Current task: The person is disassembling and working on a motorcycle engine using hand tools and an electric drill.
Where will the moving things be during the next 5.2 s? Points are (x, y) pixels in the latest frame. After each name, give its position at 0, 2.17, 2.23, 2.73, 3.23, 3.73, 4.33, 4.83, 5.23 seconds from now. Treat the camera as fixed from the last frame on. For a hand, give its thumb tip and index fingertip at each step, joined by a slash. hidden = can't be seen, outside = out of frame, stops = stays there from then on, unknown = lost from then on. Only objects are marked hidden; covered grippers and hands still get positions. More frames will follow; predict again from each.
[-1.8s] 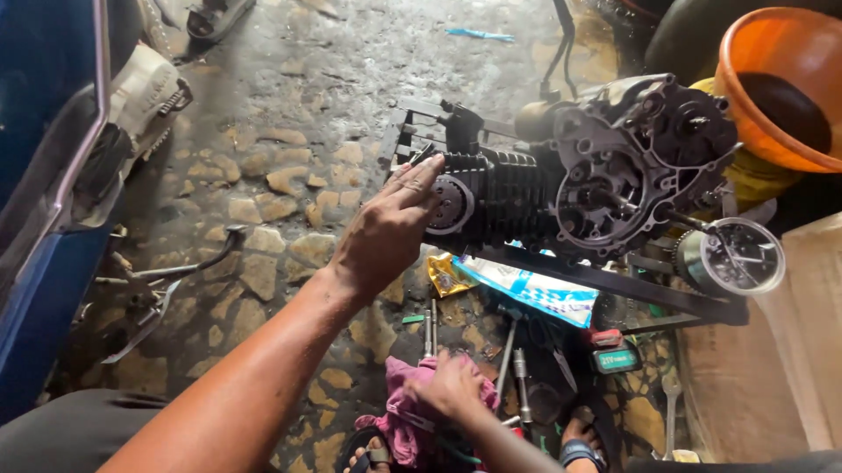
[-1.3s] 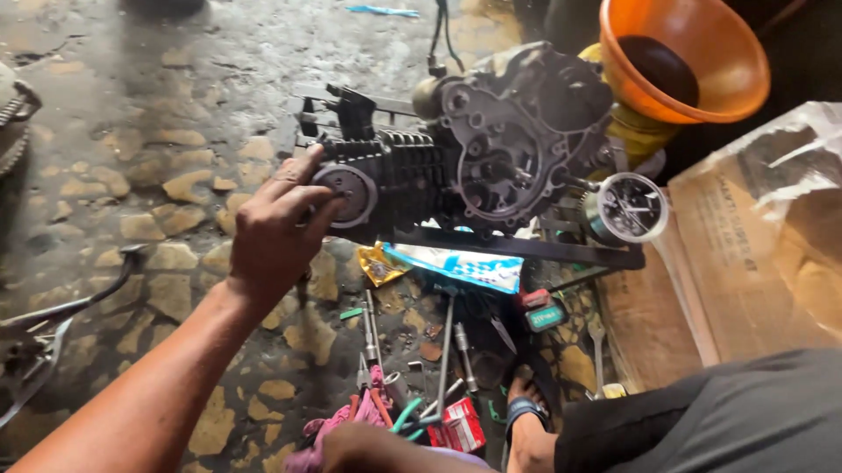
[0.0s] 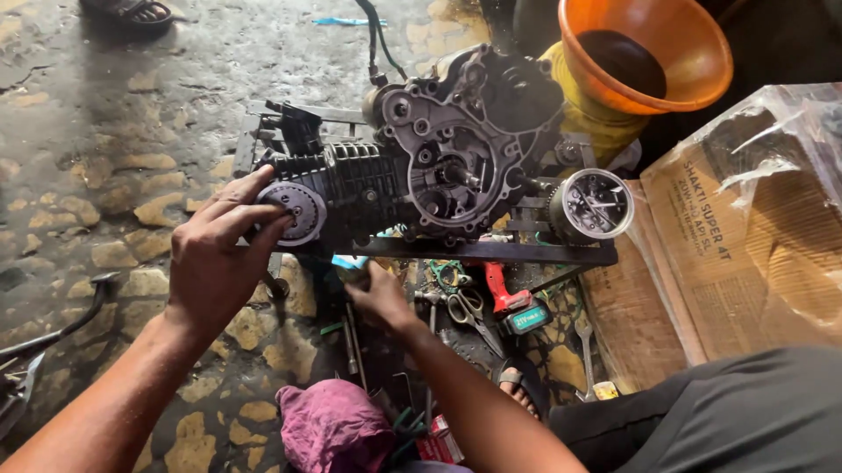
blue and white plastic packet: (350, 263) (354, 286) stops
right hand: (347, 286)/(359, 277) (630, 455)/(617, 460) (613, 454)/(603, 460) (574, 438)/(568, 441) (733, 367)/(724, 362) (466, 333)/(470, 326) (306, 231)/(304, 219) (319, 229)/(308, 209) (301, 227)/(301, 214)

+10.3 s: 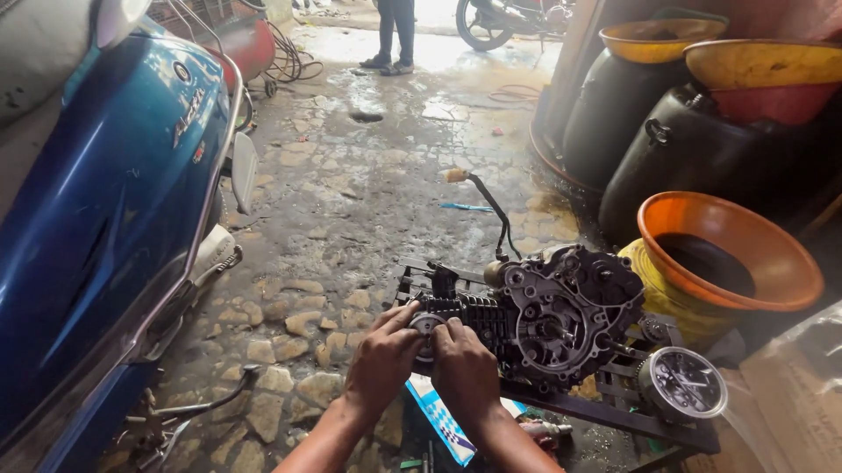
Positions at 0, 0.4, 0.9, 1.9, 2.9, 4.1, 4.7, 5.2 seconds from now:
left hand: (419, 339)/(420, 333) (419, 342)/(420, 337) (420, 342)/(418, 335) (421, 340)/(420, 332) (418, 330)/(416, 325) (421, 326)/(422, 309) stops
right hand: (442, 342)/(439, 334) (447, 352)/(443, 341) (619, 433)/(623, 439) outside/(609, 464) outside/(575, 470) outside outside outside

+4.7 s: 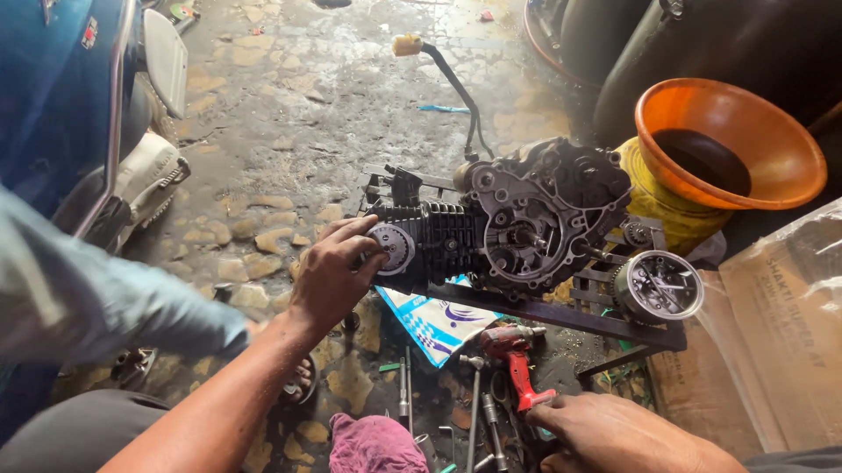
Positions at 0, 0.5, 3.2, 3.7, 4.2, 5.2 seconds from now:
red and grey cordless drill: hidden hidden hidden (518, 384) (442, 373) (438, 352)
left hand: (382, 256)/(379, 248) (380, 255)/(380, 247) (387, 246)/(384, 239) (391, 250)/(392, 230) (400, 272)/(437, 281) (410, 270)/(436, 272)

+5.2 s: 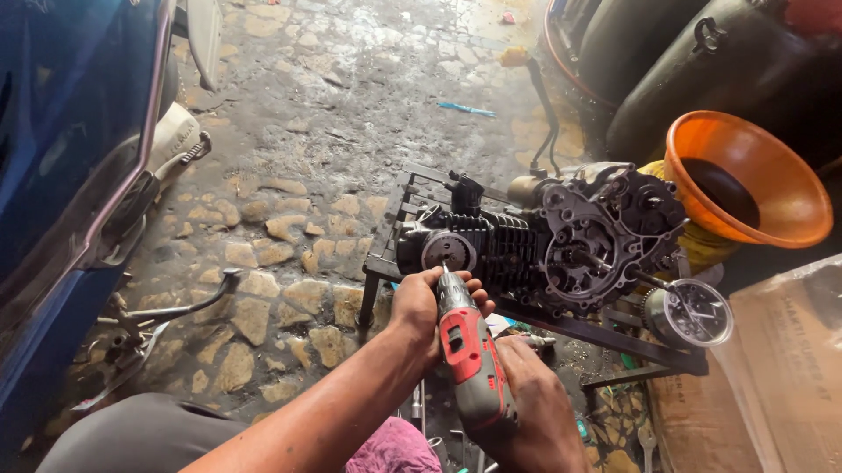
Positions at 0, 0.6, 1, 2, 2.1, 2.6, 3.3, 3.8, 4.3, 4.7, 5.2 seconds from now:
red and grey cordless drill: (471, 357) (482, 347) (463, 360) (457, 349) (459, 349) (459, 347) (464, 350) (487, 364) (477, 349) (478, 341) (484, 338)
left hand: (437, 269)/(465, 274) (429, 274)/(463, 289) (416, 292)/(470, 300) (416, 237)/(422, 232) (416, 236)/(422, 231) (411, 229)/(420, 229) stops
right hand: (472, 391)/(477, 351) (483, 384)/(488, 338) (490, 373)/(492, 359) (482, 373)/(485, 359) (481, 372)/(487, 360) (478, 367)/(493, 361) (491, 373)/(489, 339) (519, 385)/(510, 343) (497, 359)/(501, 350) (499, 354)/(500, 346) (498, 351)/(492, 328)

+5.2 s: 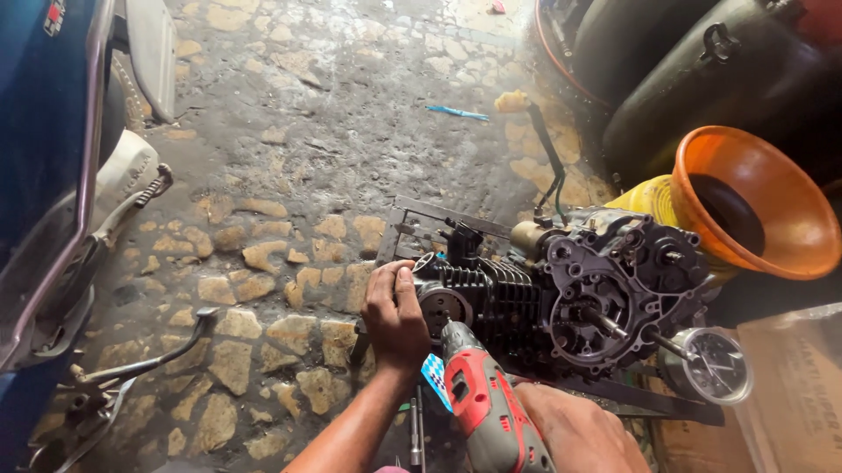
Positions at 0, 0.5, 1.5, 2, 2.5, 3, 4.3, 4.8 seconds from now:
red and grey cordless drill: (484, 405) (472, 407) outside outside outside outside hidden hidden
motorcycle engine: (560, 293) (560, 293) (560, 293) (560, 293) (560, 293) (560, 293) (537, 273) (569, 292)
left hand: (397, 270)/(407, 264) (400, 274)/(405, 267) (494, 349)/(519, 375) (532, 415)/(527, 385) (516, 416)/(517, 402) (499, 375)/(479, 380) (449, 225)/(442, 224) (518, 243)/(485, 235)
right hand: (501, 427)/(493, 388) (510, 425)/(505, 395) outside/(555, 425) outside/(553, 463) outside/(560, 466) outside/(511, 449) unknown

